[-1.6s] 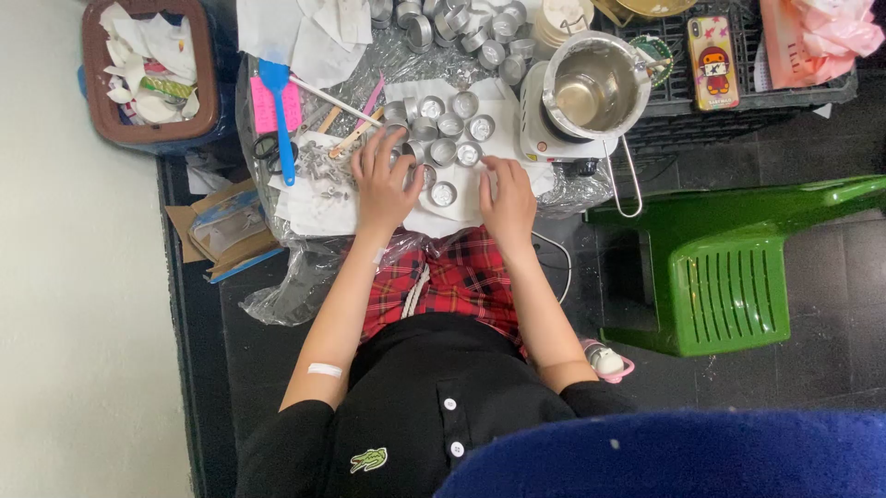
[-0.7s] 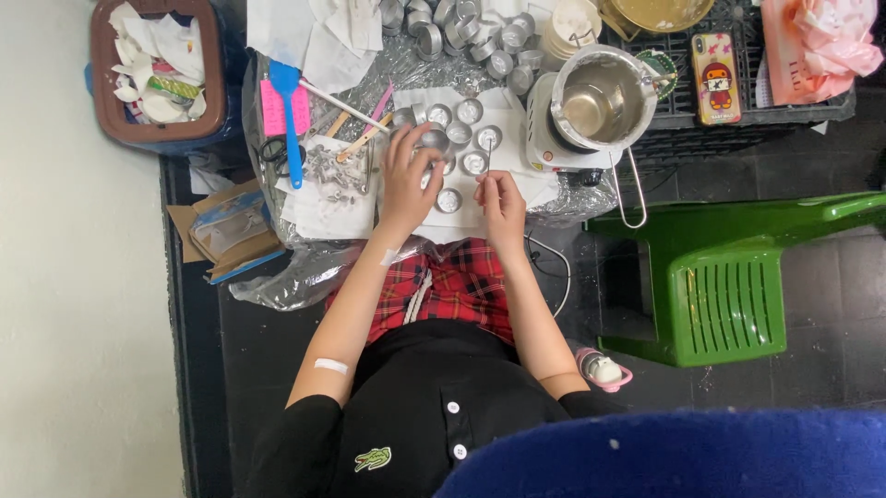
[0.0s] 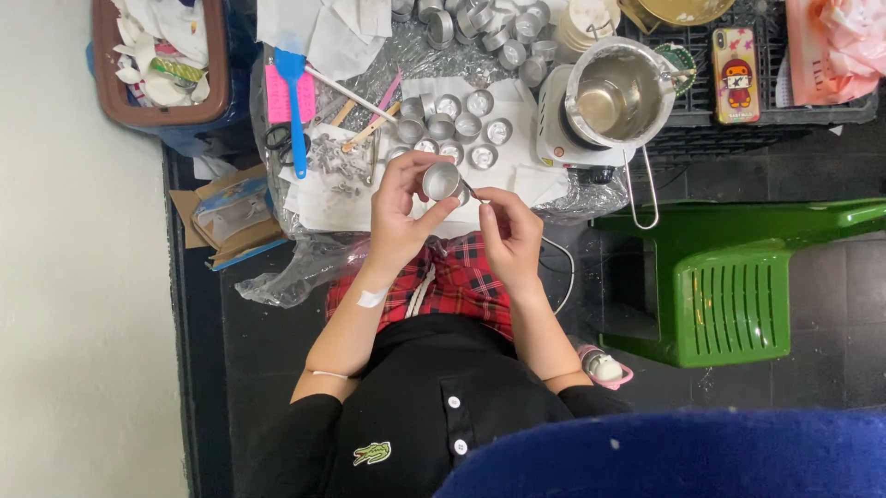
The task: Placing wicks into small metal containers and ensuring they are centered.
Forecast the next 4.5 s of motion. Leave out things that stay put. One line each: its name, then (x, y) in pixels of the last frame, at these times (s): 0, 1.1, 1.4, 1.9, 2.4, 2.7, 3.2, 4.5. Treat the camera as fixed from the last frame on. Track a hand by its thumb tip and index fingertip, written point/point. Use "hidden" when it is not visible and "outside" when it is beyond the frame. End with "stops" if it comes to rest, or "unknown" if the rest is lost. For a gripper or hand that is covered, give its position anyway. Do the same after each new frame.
small aluminum tealight cup: (442, 181) (450, 177) (450, 174) (444, 174) (444, 184) (444, 189) (441, 194) (439, 199)
left hand: (456, 199)/(431, 156) (468, 198)/(444, 157) (468, 196)/(442, 158) (461, 194)/(436, 147) (464, 200)/(447, 152) (461, 205)/(439, 165) (440, 212)/(448, 169) (438, 200)/(443, 196)
right hand: (484, 205)/(479, 192) (482, 208)/(479, 199) (477, 214)/(475, 206) (657, 139)/(657, 154) (524, 162)/(517, 153) (473, 191)/(473, 177) (495, 190)/(493, 181) (474, 202)/(468, 194)

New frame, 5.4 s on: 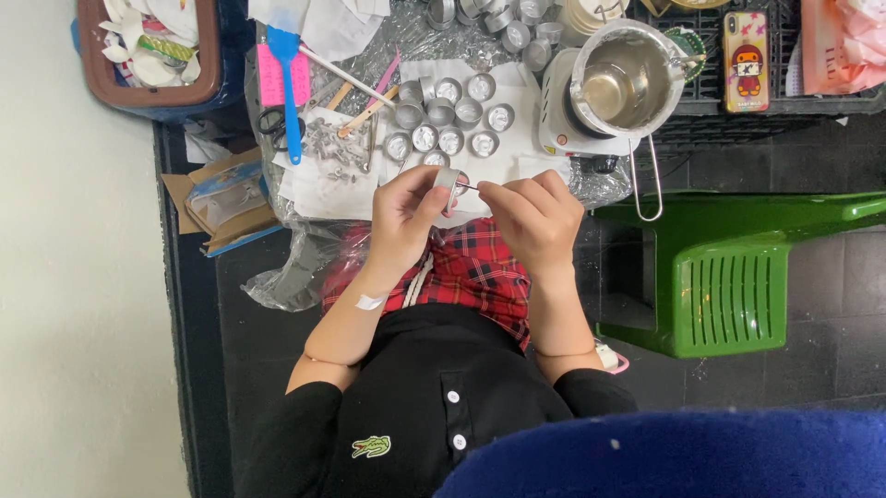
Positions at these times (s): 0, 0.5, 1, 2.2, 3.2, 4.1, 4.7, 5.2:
small aluminum tealight cup: (451, 187) (452, 184) (450, 185) (454, 179) (467, 181) (505, 153) (501, 159) (498, 166)
small aluminum tealight cup: (424, 138) (424, 138) (424, 138) (424, 138) (424, 138) (414, 119) (438, 163) (445, 181)
thin metal pick tool: (472, 188) (469, 198) (522, 205) hidden hidden hidden (468, 172) (466, 188)
left hand: (446, 188)/(459, 183) (453, 190)/(461, 180) (433, 179)/(470, 172) (424, 166)/(470, 147) (466, 207)/(465, 151) (414, 140)/(413, 135) (449, 185)/(432, 144) (443, 198)/(448, 164)
right hand: (486, 189)/(483, 183) (479, 198)/(478, 192) (535, 180)/(535, 175) (671, 81)/(665, 62) (483, 196)/(479, 191) (488, 155)/(504, 150) (466, 180)/(464, 169) (472, 189)/(471, 180)

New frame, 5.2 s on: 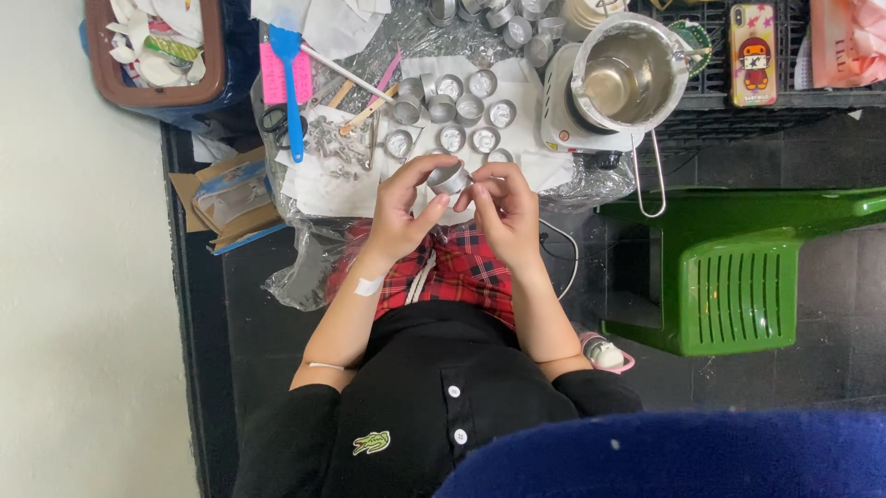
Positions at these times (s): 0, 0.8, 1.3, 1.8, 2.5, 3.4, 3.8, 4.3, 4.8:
small aluminum tealight cup: (448, 178) (446, 179) (448, 179) (442, 179) (448, 182) (433, 128) (441, 140) stops
small aluminum tealight cup: hidden hidden hidden hidden hidden hidden outside (431, 7) (447, 152)
left hand: (446, 196)/(450, 162) (440, 198)/(449, 174) (441, 198)/(450, 173) (424, 199)/(447, 167) (437, 198)/(459, 166) (441, 145)/(434, 109) (453, 18)/outside (445, 32)/(427, 4) (460, 173)/(427, 111)
right hand: (475, 186)/(474, 177) (667, 88)/(660, 74) (647, 77)/(655, 88) (638, 72)/(648, 74) (474, 192)/(477, 185) (492, 157)/(497, 158) (496, 156)/(497, 160) (493, 161)/(490, 166) (485, 165)/(482, 159)

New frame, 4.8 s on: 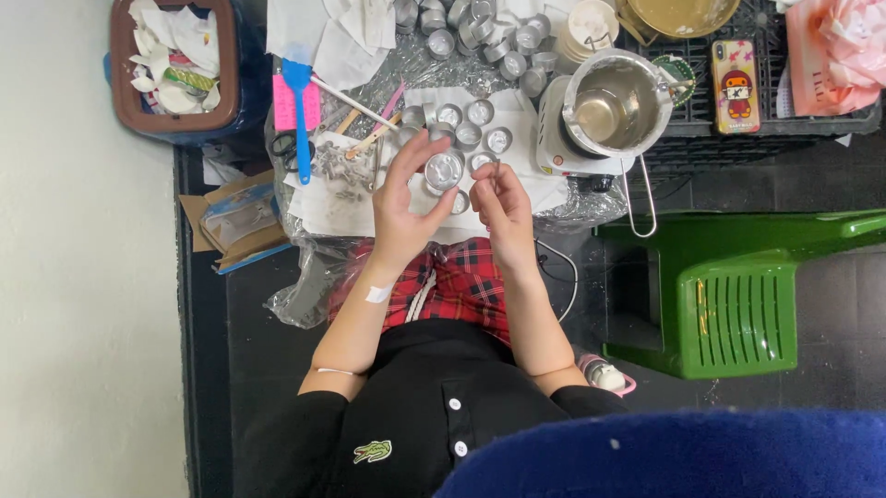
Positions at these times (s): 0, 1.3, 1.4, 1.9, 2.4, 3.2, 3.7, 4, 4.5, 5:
small aluminum tealight cup: (443, 170) (490, 197) (492, 197) (491, 195) (487, 188) (489, 184) (495, 191) (491, 185) (484, 182) (483, 183)
thin metal pick tool: hidden (514, 191) (516, 194) (514, 200) (501, 206) (503, 202) (516, 202) (507, 203) hidden hidden
left hand: (456, 191)/(424, 133) (497, 217)/(501, 167) (497, 216)/(501, 167) (500, 216)/(497, 163) (497, 206)/(490, 156) (499, 203)/(488, 151) (508, 213)/(497, 159) (506, 204)/(493, 153) (500, 204)/(484, 151) (498, 202)/(479, 157)
right hand: (480, 183)/(477, 177) (523, 194)/(524, 188) (522, 197)/(524, 189) (520, 204)/(523, 196) (509, 209)/(510, 202) (507, 206)/(510, 200) (521, 204)/(526, 199) (513, 207)/(517, 201) (572, 170)/(574, 166) (633, 113)/(642, 115)

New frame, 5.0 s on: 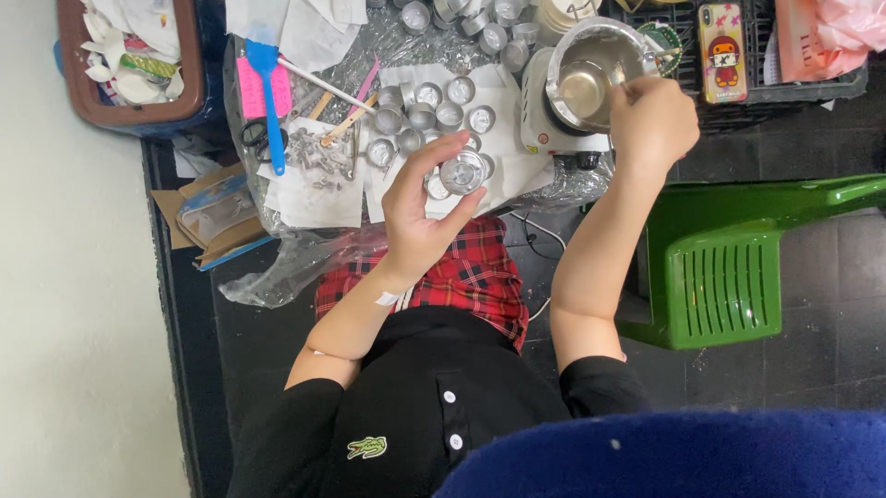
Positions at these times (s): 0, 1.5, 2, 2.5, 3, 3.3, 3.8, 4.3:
small aluminum tealight cup: (462, 172) (435, 178) (438, 177) (454, 185) (454, 169) (373, 150) (425, 123) hidden
left hand: (480, 190)/(456, 144) (401, 165)/(448, 157) (406, 163)/(452, 159) (456, 198)/(465, 162) (465, 187)/(452, 144) (384, 148)/(357, 123) (448, 151)/(433, 130) (416, 46)/(419, 30)
right hand: (616, 90)/(626, 91) (620, 76)/(614, 79) (508, 153)/(512, 158) (476, 200)/(475, 174) (516, 167)/(531, 167) (638, 87)/(654, 72) (610, 70)/(623, 91) (528, 116)/(507, 93)

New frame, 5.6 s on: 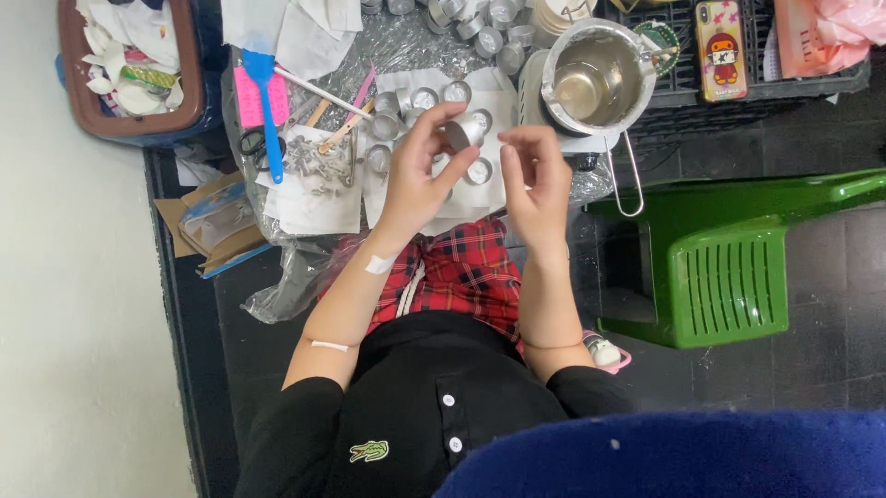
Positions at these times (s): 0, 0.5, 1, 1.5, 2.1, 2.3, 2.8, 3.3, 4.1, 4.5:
small aluminum tealight cup: (464, 131) (546, 98) (567, 88) (558, 96) (545, 100) (527, 111) (497, 128) (481, 156) (475, 175) (463, 177)
thin metal pick tool: hidden hidden hidden hidden hidden hidden hidden (507, 150) (503, 174) (515, 208)
left hand: (475, 154)/(460, 106) (556, 122)/(555, 64) (575, 114)/(575, 54) (551, 127)/(564, 69) (535, 124)/(543, 68) (508, 125)/(534, 78) (486, 150)/(498, 96) (488, 187)/(478, 130) (473, 201)/(475, 150) (453, 199)/(472, 148)
right hand: (501, 150)/(506, 137) (562, 107)/(567, 102) (628, 78)/(628, 69) (569, 107)/(574, 96) (637, 86)/(633, 74) (643, 74)/(649, 85) (562, 121)/(553, 123) (515, 159)/(519, 152) (508, 179)/(509, 167) (495, 194)/(499, 186)

